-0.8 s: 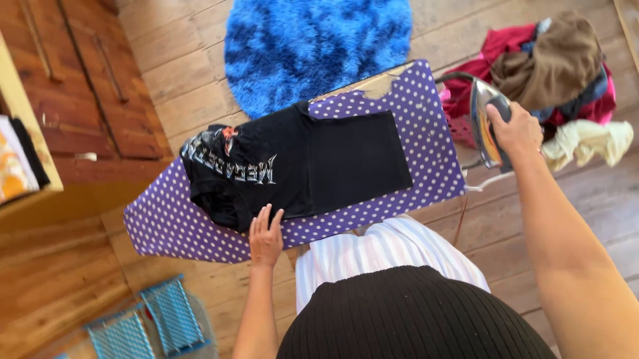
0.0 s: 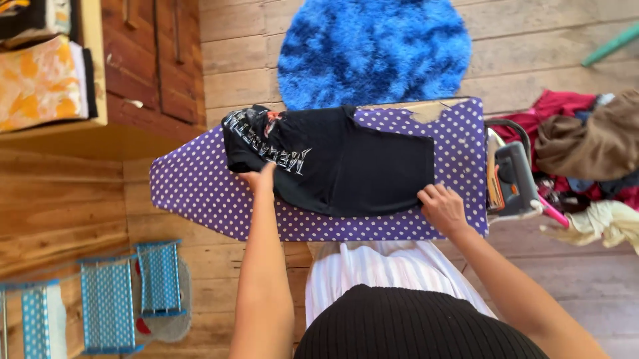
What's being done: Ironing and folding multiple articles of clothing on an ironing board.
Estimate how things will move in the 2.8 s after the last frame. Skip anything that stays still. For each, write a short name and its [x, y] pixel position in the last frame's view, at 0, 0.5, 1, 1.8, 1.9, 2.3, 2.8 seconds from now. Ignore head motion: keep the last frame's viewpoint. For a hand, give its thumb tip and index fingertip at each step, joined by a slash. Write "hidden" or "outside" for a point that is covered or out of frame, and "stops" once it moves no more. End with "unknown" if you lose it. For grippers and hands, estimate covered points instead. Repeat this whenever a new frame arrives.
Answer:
black graphic T-shirt: [324, 163] [201, 175] [235, 298] [305, 146] [304, 152] [311, 170] [315, 163]
left hand: [271, 158]/[237, 169] [83, 231]/[66, 228] [60, 338]/[48, 314] [340, 186]/[353, 166] [338, 185]/[354, 165] [345, 220]/[366, 206] [347, 221]/[348, 201]
right hand: [424, 205]/[420, 196] [376, 160]/[375, 147] [439, 210]/[441, 206] [412, 178]/[411, 168] [413, 183]/[412, 175] [430, 221]/[436, 210] [517, 159]/[531, 169]

